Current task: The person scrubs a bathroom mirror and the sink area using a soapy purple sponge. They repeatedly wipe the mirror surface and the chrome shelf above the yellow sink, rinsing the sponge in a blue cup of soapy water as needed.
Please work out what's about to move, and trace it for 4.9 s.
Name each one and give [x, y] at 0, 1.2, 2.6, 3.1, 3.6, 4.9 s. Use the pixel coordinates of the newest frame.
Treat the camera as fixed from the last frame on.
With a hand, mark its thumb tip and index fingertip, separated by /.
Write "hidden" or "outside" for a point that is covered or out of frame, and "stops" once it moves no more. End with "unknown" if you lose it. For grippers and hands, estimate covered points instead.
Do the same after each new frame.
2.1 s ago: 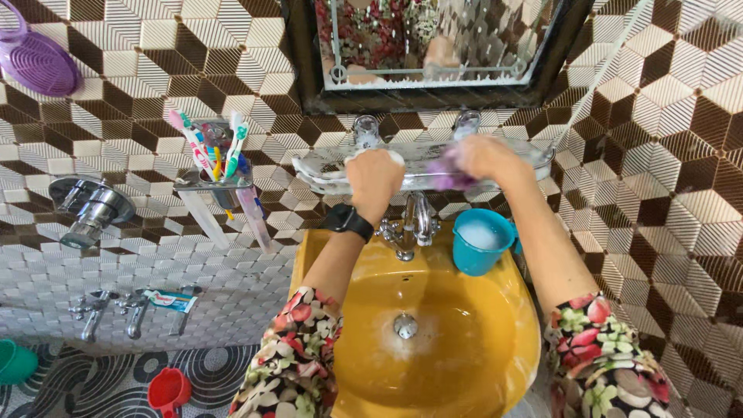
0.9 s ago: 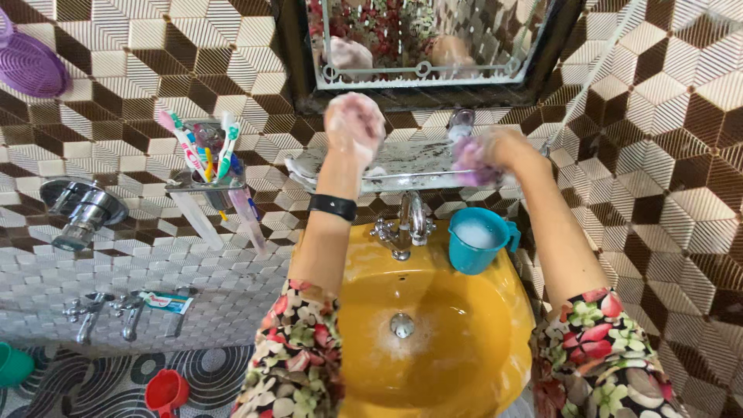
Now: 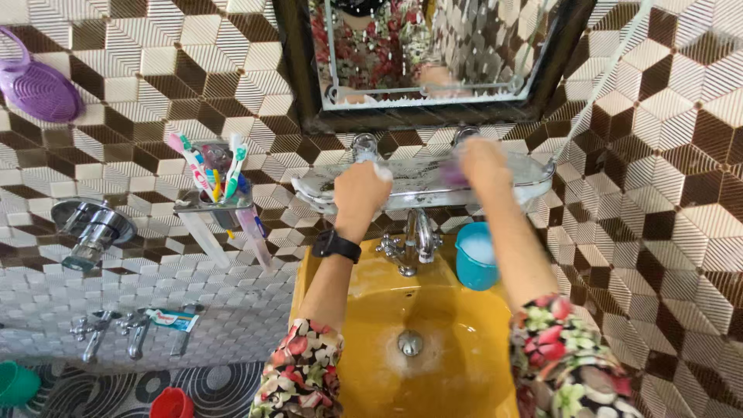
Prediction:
purple sponge: [456, 172] [465, 177] [456, 157] [479, 179] [456, 184] [431, 189]
left hand: [380, 170]/[374, 176] [382, 161]/[372, 177] [372, 142]/[364, 164] [375, 150]/[364, 173] [368, 175]/[363, 181] [368, 176]/[364, 187]
right hand: [464, 149]/[465, 152] [469, 168]/[456, 166] [467, 144]/[468, 138] [479, 161]/[480, 156] [436, 187]/[444, 177] [425, 179]/[431, 182]

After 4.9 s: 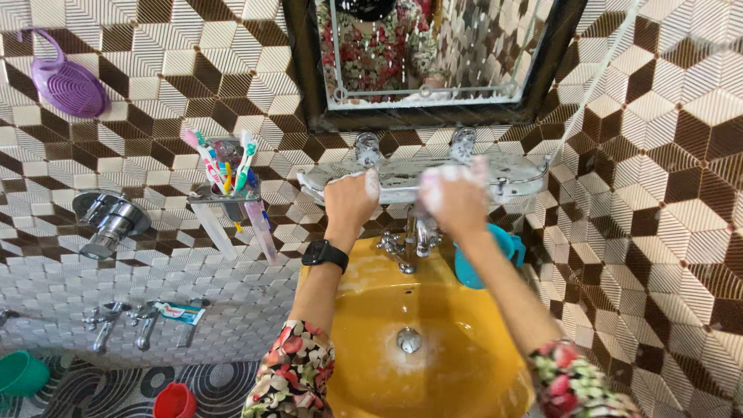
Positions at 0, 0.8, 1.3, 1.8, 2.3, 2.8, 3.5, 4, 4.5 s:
purple sponge: [431, 189] [414, 194] [397, 194] [521, 182] [545, 171] [534, 169] [493, 114] [480, 38] outside
left hand: [370, 177]/[366, 188] [371, 176]/[365, 185] [373, 174]/[366, 187] [451, 199]/[435, 187] [465, 192]/[456, 188] [461, 190]/[458, 188] [464, 193]/[461, 191] [436, 156]/[422, 155] outside
right hand: [425, 179]/[431, 183] [408, 200]/[407, 185] [395, 195]/[401, 180] [515, 179]/[530, 160] [550, 154]/[548, 146] [536, 155]/[539, 146] [494, 97]/[515, 97] [480, 55]/[510, 21] outside

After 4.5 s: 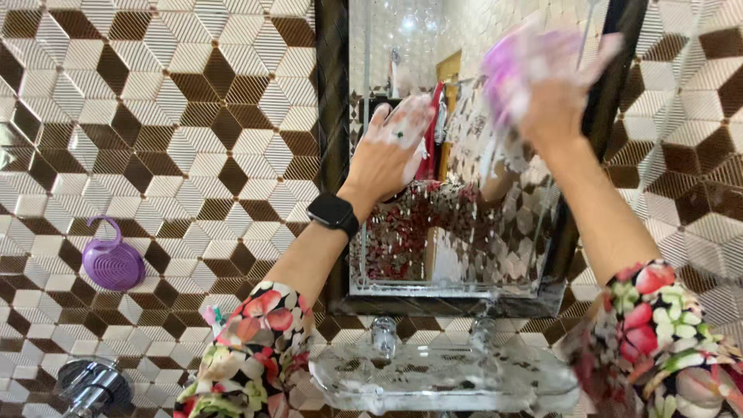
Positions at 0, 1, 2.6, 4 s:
purple sponge: [525, 67] outside [488, 23] [474, 196]
left hand: [418, 149]/[428, 104] outside [462, 48]/[501, 3] [462, 218]/[479, 201]
right hand: [484, 98]/[490, 56] outside [473, 66]/[464, 53] [482, 227]/[464, 215]

